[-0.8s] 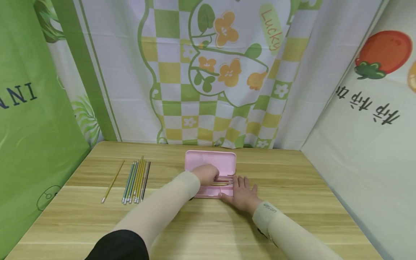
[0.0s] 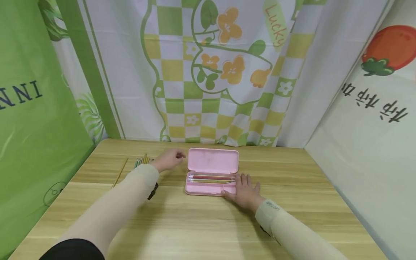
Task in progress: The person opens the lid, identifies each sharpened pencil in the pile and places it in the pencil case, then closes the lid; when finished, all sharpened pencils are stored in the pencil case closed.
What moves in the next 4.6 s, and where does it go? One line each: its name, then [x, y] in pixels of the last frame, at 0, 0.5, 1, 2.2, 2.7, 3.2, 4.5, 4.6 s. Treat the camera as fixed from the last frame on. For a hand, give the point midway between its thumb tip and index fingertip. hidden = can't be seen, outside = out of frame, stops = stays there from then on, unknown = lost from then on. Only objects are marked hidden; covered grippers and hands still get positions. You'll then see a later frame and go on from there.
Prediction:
teal pencil: [131, 180] [131, 180] [131, 180] [132, 180] hidden hidden [198, 168] [202, 170]
left hand: [187, 158] [155, 160] [137, 172] [138, 173] unknown

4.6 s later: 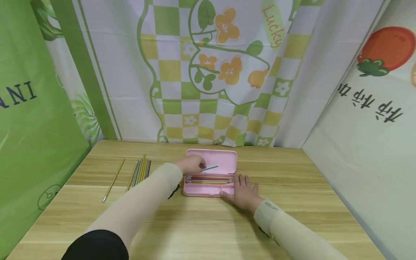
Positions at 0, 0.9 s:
teal pencil: [200, 170] [214, 178]
left hand: [206, 170] [215, 178]

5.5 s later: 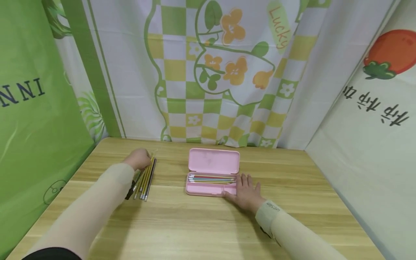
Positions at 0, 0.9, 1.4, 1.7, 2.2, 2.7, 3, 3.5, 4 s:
yellow pencil: [144, 169] [192, 161] [213, 173] [219, 175] stops
left hand: [151, 163] [203, 159] [221, 173] [223, 177] [221, 178] [220, 178] [220, 178] [219, 179] [215, 176]

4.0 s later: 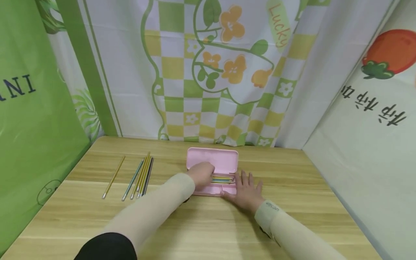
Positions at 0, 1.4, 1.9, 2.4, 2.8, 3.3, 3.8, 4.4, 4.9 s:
teal pencil: [133, 179] [132, 179] [141, 172] [149, 164] [157, 157] [186, 155] [207, 170] [215, 179] [212, 182]
left hand: [213, 176] [140, 172] unknown

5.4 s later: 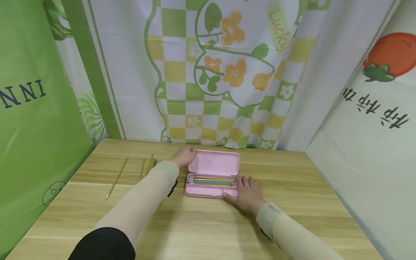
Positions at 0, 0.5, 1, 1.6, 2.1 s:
left hand: [199, 149] [198, 162] [201, 159] [198, 180] [197, 182]
right hand: [232, 184] [243, 170] [240, 160] [236, 180] [233, 181]

